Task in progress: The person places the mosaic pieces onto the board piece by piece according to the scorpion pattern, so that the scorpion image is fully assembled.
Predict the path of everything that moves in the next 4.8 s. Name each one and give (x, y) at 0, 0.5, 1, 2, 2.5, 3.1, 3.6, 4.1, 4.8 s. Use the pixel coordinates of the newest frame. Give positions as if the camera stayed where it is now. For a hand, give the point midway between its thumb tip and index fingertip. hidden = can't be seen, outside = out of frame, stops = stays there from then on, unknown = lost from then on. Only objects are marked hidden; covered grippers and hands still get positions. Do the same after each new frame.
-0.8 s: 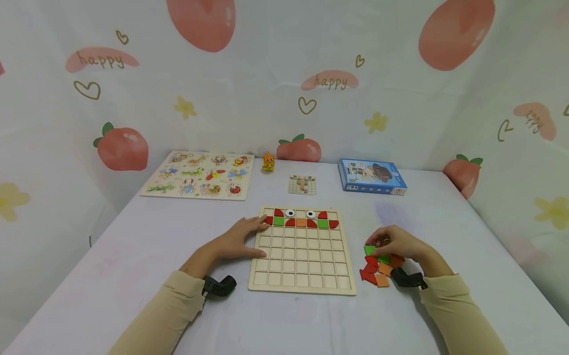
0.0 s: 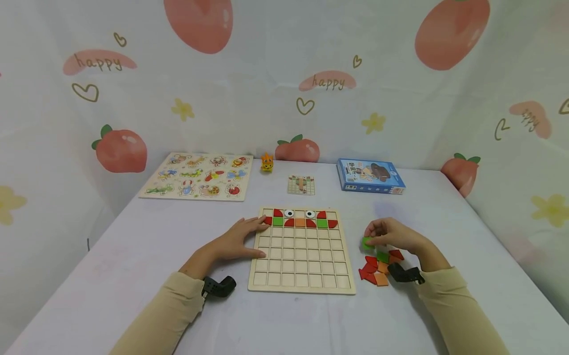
green square mosaic tile: (367, 243) (345, 233) (326, 229) (312, 232) stops
right hand: (364, 243) (342, 232) (324, 229) (310, 231) (310, 233) (314, 228) (340, 231) (364, 243) (380, 257)

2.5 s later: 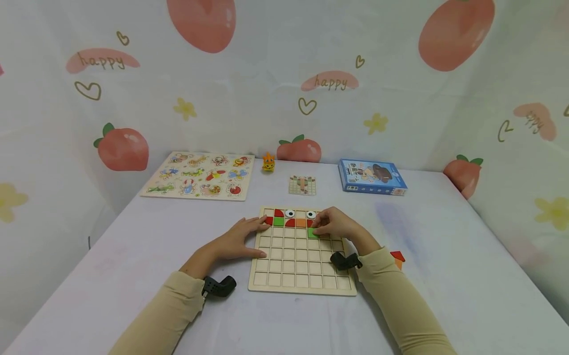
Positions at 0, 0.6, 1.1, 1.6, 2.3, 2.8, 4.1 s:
right hand: (311, 233) (315, 228) (341, 232) (365, 244) (381, 258) stops

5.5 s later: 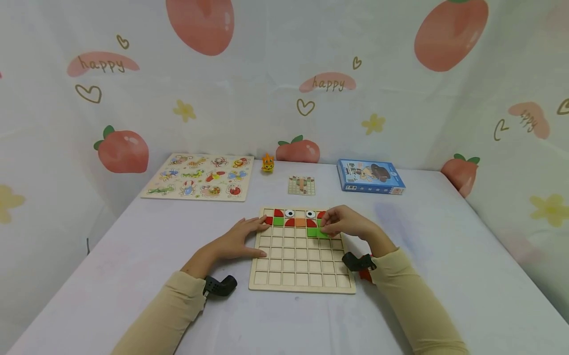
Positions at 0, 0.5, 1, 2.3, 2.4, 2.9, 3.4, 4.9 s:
green square mosaic tile: (323, 233) (303, 230) (292, 230) stops
right hand: (319, 231) (299, 227) (288, 227) (286, 229) (286, 229) (286, 231) (286, 228) (343, 241)

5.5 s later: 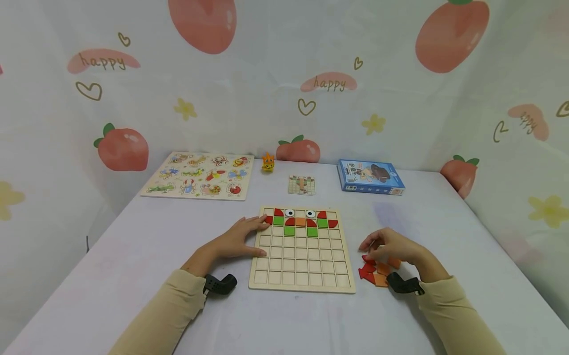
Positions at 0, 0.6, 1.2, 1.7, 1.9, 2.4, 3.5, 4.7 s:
red quarter-circle mosaic tile: (368, 259) (368, 258) (367, 258) (360, 250) (354, 242) (333, 234) (312, 241) (312, 241)
right hand: (362, 256) (368, 263) (366, 260) (357, 250) (351, 242) (330, 235) (311, 241) (319, 232)

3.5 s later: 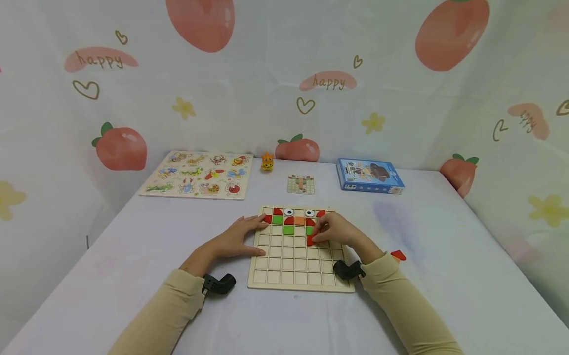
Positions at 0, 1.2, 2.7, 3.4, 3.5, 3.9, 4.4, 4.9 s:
right hand: (310, 240) (319, 232) (391, 246) (400, 255) stops

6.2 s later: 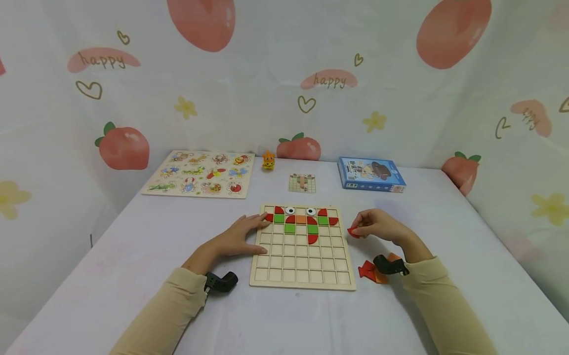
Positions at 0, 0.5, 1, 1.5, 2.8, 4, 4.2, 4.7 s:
red quarter-circle mosaic tile: (354, 233) (326, 229) (296, 232) (291, 238) stops
right hand: (351, 233) (324, 228) (295, 232) (288, 237) (287, 237) (307, 237) (318, 237) (344, 241)

